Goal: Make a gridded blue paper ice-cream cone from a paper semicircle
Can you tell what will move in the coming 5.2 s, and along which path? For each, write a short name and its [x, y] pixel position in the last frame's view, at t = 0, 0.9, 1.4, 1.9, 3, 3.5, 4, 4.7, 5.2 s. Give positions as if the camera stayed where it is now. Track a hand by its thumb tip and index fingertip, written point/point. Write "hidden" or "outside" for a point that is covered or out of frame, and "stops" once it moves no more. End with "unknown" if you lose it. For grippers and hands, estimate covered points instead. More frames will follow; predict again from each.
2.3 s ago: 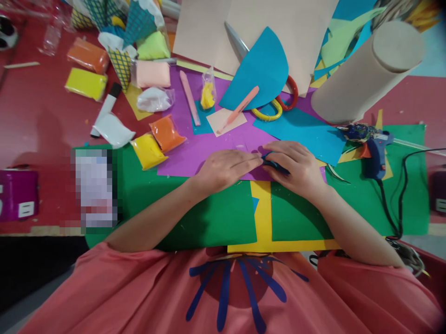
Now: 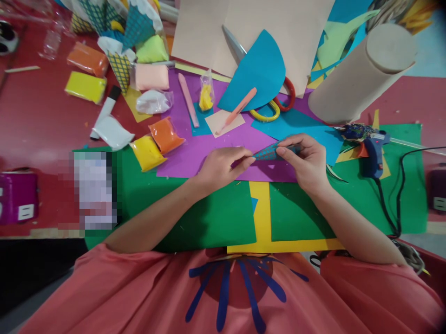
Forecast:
gridded blue paper cone: [275, 152] [274, 153] [277, 152] [277, 152] [260, 153] [253, 155] [251, 163] [256, 170] [254, 166]
left hand: [257, 158]/[251, 161] [256, 163]/[264, 152] [257, 156]/[263, 152] [257, 160]/[264, 153] [256, 149]/[262, 145] [247, 139]/[251, 143] [249, 139]/[253, 141] [259, 152]/[248, 162] [254, 146]/[246, 157]
right hand: [274, 147]/[277, 146] [277, 145]/[278, 143] [279, 144]/[279, 142] [281, 142]/[278, 139] [274, 148]/[272, 145] [368, 147]/[367, 140] [348, 165]/[348, 165] [270, 168]/[275, 176] [357, 162]/[374, 160]

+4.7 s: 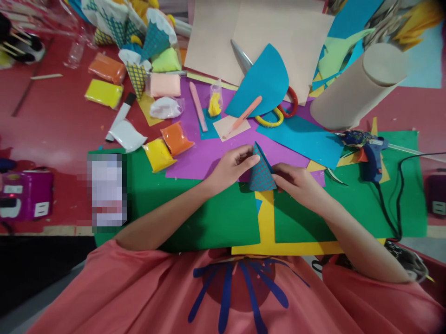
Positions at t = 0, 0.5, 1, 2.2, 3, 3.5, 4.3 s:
gridded blue paper cone: [261, 173] [260, 168] [260, 168] [253, 168] stops
blue hot glue gun: [368, 148] [369, 149] hidden [310, 147] stops
left hand: [266, 155]/[254, 164] [261, 150]/[252, 160] [264, 150]/[255, 158] [263, 156]/[259, 150] stops
right hand: [274, 171]/[279, 178] [358, 167]/[374, 165] unknown

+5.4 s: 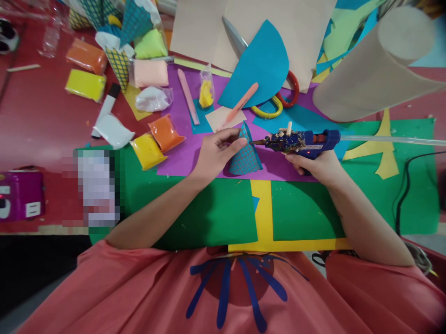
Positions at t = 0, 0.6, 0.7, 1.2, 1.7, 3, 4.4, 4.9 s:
gridded blue paper cone: [245, 155] [243, 151] [243, 151] [241, 148] [238, 145] [231, 138] [228, 135] [236, 141]
blue hot glue gun: [302, 145] [302, 144] [302, 144] [300, 146] [299, 146] [299, 148] [304, 147] [398, 167]
left hand: [250, 139]/[246, 139] [243, 133]/[241, 136] [243, 133]/[241, 135] [241, 129]/[238, 132] [236, 126]/[236, 126] [225, 116]/[229, 117] [222, 115]/[225, 112] [229, 120]/[232, 119]
right hand: [282, 156]/[291, 162] [281, 157]/[291, 162] [281, 157]/[290, 161] [280, 158]/[281, 156] [278, 158]/[288, 160] [279, 160]/[289, 162] [284, 157]/[293, 161] [383, 174]/[387, 170]

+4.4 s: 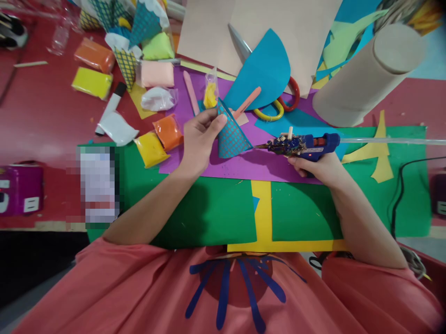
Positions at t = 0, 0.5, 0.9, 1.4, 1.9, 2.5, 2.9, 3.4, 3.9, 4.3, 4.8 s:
gridded blue paper cone: [231, 135] [239, 142] [243, 143] [249, 133] [267, 146] [263, 172] stops
blue hot glue gun: [305, 148] [391, 169] [395, 167] stops
left hand: [226, 116]/[229, 114] [233, 121]/[235, 120] [235, 123]/[233, 125] [236, 123]/[230, 125] [253, 149]/[241, 132] [255, 157]/[248, 159] [262, 160]/[246, 165] stops
right hand: [284, 159]/[293, 163] [378, 178]/[382, 174] unknown

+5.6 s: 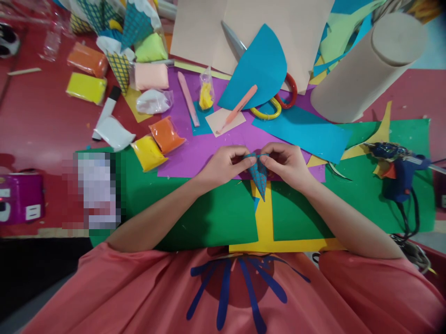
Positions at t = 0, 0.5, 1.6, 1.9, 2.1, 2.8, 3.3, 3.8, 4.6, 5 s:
gridded blue paper cone: [259, 173] [259, 172] [259, 171] [255, 160] [249, 149] [252, 141] [255, 144] [254, 146] stops
left hand: [262, 158]/[246, 167] [259, 157]/[243, 167] [258, 159]/[250, 162] [254, 150]/[244, 154] [248, 141]/[238, 147] [255, 149]/[237, 145] [255, 153]/[240, 150] [256, 153]/[235, 150] [253, 153]/[243, 147] [252, 155]/[247, 147]
right hand: [257, 158]/[261, 162] [258, 155]/[260, 160] [256, 155]/[259, 161] [259, 154]/[258, 140] [252, 163]/[257, 134] [260, 153]/[258, 138] [260, 151]/[256, 139] [262, 149]/[259, 143] [264, 149]/[263, 139] [264, 150]/[263, 141]

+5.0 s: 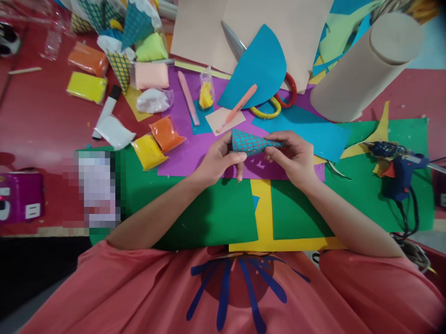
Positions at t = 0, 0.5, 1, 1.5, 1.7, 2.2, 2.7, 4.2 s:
gridded blue paper cone: [251, 143] [245, 137] [246, 143] [235, 131] [240, 135] [242, 137] [250, 145] [252, 145]
left hand: [252, 153]/[247, 145] [243, 146]/[238, 140] [245, 158]/[243, 145] [230, 139]/[228, 132] [233, 144]/[233, 133] [235, 145]/[236, 136] [248, 157]/[247, 145] [256, 153]/[253, 149]
right hand: [264, 149]/[263, 140] [282, 134]/[272, 133] [270, 147]/[270, 139] [284, 134]/[278, 129] [271, 146]/[266, 141] [279, 139]/[277, 140] [264, 151]/[266, 141] [267, 146]/[269, 142]

